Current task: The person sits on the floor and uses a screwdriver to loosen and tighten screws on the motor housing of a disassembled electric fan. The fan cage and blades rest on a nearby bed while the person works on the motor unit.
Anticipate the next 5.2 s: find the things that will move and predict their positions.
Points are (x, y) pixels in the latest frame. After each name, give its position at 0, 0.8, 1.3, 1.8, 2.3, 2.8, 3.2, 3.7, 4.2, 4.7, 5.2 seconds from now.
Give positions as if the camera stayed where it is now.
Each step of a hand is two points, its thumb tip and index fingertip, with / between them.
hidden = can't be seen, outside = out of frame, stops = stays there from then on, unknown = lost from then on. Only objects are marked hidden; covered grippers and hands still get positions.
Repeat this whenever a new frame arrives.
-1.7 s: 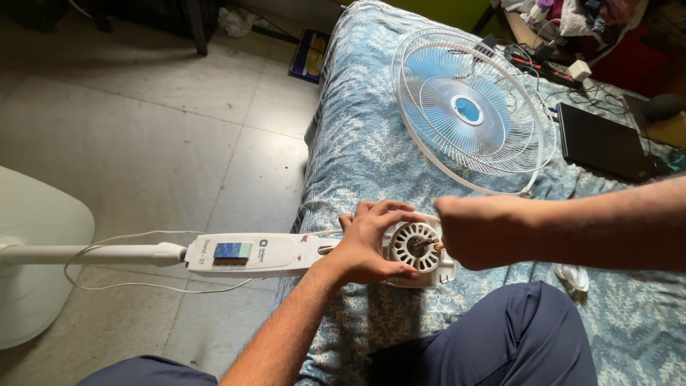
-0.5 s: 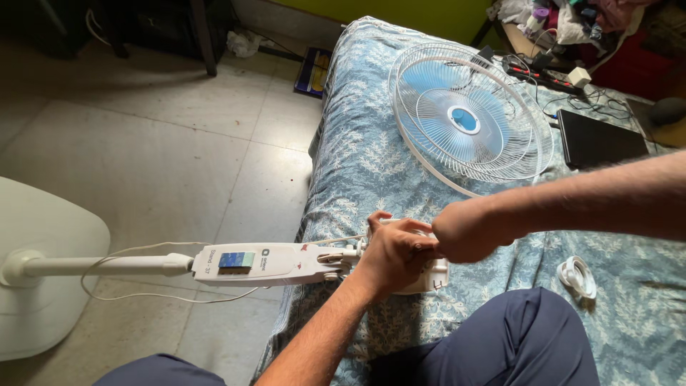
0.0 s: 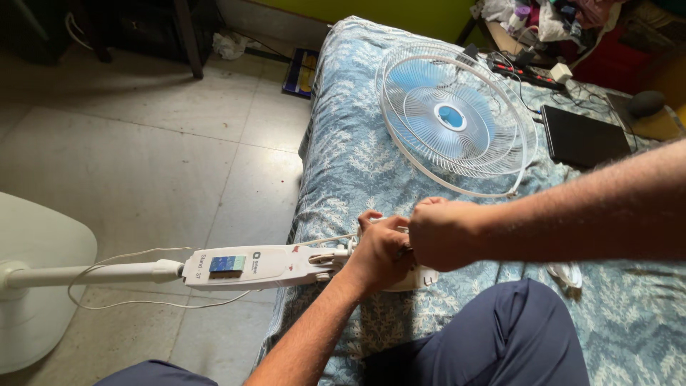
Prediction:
white pedestal fan body with motor: (263, 266) (263, 264) (265, 267) (259, 266) (257, 265) (257, 265) (256, 266) (256, 259) (258, 253) stops
green-handled screwdriver: hidden hidden hidden hidden hidden (423, 251) (420, 243) (416, 233) (413, 223) (421, 209) (417, 220)
left hand: (420, 255)/(423, 255) (413, 255)/(405, 246) (391, 310)/(379, 216) (376, 283)/(388, 230) (382, 295)/(380, 223) (378, 290)/(384, 234) (345, 273)/(354, 194) (363, 286)/(359, 212) (363, 268)/(354, 203) (372, 267)/(352, 204) (372, 272)/(353, 204)
right hand: (455, 237)/(460, 231) (425, 232)/(435, 221) (455, 244)/(466, 246) (449, 248)/(464, 243) (448, 234)/(455, 222) (445, 243)/(460, 231) (432, 250)/(432, 240) (434, 217)/(441, 208) (425, 201)/(435, 193) (419, 221)/(422, 200) (422, 199)/(435, 196)

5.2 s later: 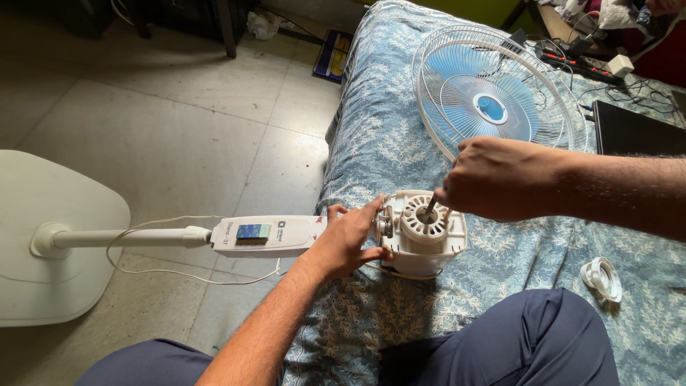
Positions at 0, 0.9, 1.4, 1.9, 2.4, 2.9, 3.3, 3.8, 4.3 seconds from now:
white pedestal fan body with motor: (282, 234) (281, 237) (278, 243) (278, 244) (278, 245) (279, 247) stops
green-handled screwdriver: (448, 213) hidden hidden hidden hidden hidden (459, 246) (482, 242) (498, 225)
left hand: (395, 263)/(381, 192) (393, 269)/(383, 200) (390, 287)/(385, 213) (389, 286)/(386, 214) (388, 287)/(385, 216) (411, 279)/(386, 217) (410, 289)/(386, 225) (411, 289)/(385, 224) (430, 310)/(429, 216)
right hand: (456, 192)/(469, 190) (453, 207)/(457, 203) (462, 238)/(456, 226) (464, 247)/(448, 219) (476, 260)/(496, 227) (483, 245)/(474, 222) (499, 271)/(486, 251) (485, 257)/(463, 247) (488, 238)/(477, 236)

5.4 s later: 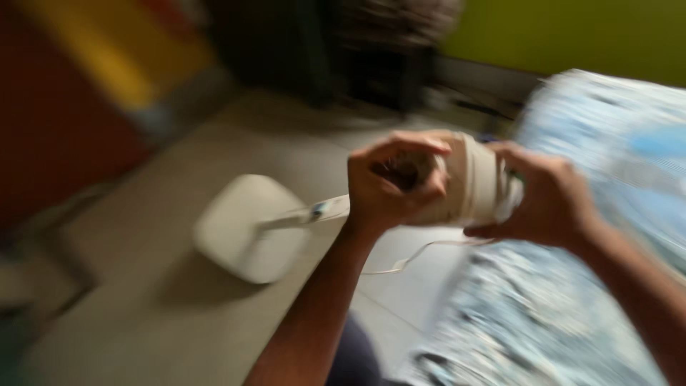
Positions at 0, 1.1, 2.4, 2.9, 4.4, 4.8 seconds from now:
white pedestal fan body with motor: (334, 208) (62, 329) outside outside (93, 328) (118, 284)
left hand: (440, 174)/(442, 147) outside outside outside outside outside/(67, 384)
right hand: (469, 231)/(476, 155) outside outside outside (165, 254)/(145, 265) (215, 201)/(194, 211)

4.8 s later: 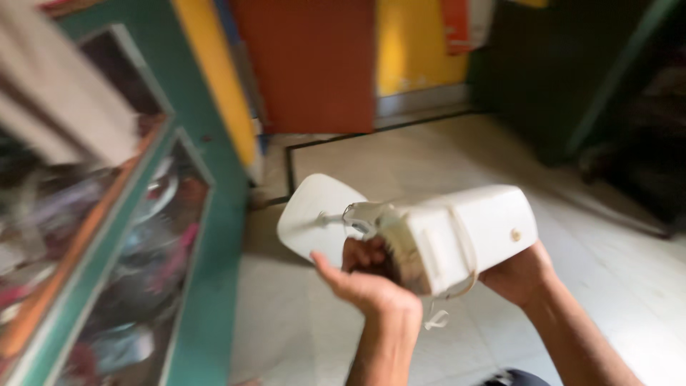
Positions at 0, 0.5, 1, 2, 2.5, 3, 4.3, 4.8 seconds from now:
white pedestal fan body with motor: (370, 220) (569, 287) outside outside outside outside outside outside
left hand: (314, 259)/(360, 271) (671, 252)/outside outside outside outside outside outside outside
right hand: (497, 210)/(467, 207) outside outside outside outside unknown

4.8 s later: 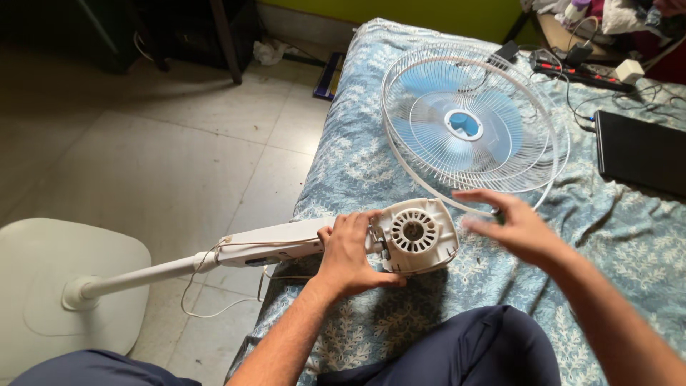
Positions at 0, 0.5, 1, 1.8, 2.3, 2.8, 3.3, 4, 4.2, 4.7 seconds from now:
white pedestal fan body with motor: (277, 242) (283, 239) (284, 258) (282, 257) (289, 258) (261, 263) (256, 259) (234, 281) (243, 280) (242, 270)
green-handled screwdriver: (495, 216) (460, 226) (454, 264) (447, 253) (447, 257) (451, 264) hidden hidden hidden (371, 276)
left hand: (400, 284)/(376, 213) (414, 282)/(390, 204) (413, 301)/(415, 249) (409, 294)/(400, 244) (419, 296)/(394, 251) (423, 302)/(394, 260) (382, 326)/(367, 247) (347, 326)/(328, 245) (377, 314)/(362, 238) (374, 318)/(370, 242)
right hand: (457, 224)/(448, 192) (428, 271)/(424, 201) (418, 301)/(415, 230) (419, 297)/(410, 230) (419, 302)/(409, 233) (421, 304)/(409, 239) (421, 299)/(412, 230) (392, 310)/(388, 232) (415, 316)/(406, 235) (379, 270)/(375, 276)

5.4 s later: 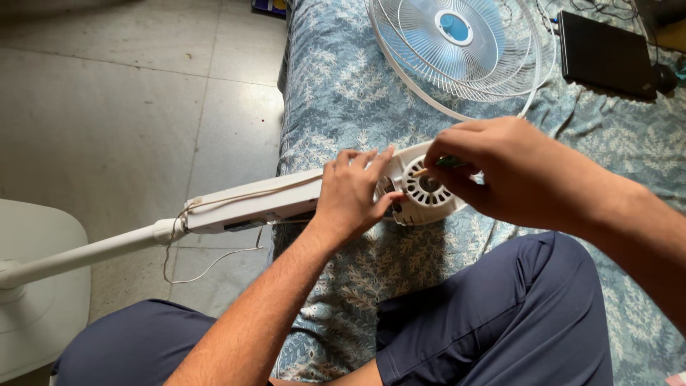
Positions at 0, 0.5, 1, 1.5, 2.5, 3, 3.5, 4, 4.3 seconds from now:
green-handled screwdriver: (445, 164) (430, 166) (431, 183) (424, 192) (423, 189) (420, 191) (420, 199) hidden hidden
left hand: (400, 199)/(389, 146) (398, 195)/(380, 151) (404, 204)/(388, 154) (403, 204)/(388, 156) (418, 242)/(394, 136) (419, 238)/(390, 131) (423, 221)/(394, 142) (372, 217)/(362, 158) (369, 225)/(363, 160)
right hand: (432, 181)/(434, 167) (434, 176)/(421, 162) (440, 197)/(424, 180) (439, 204)/(414, 190) (437, 204)/(418, 188) (446, 208)/(414, 186) (416, 208)/(449, 200) (437, 183)/(447, 177) (434, 190)/(452, 181)

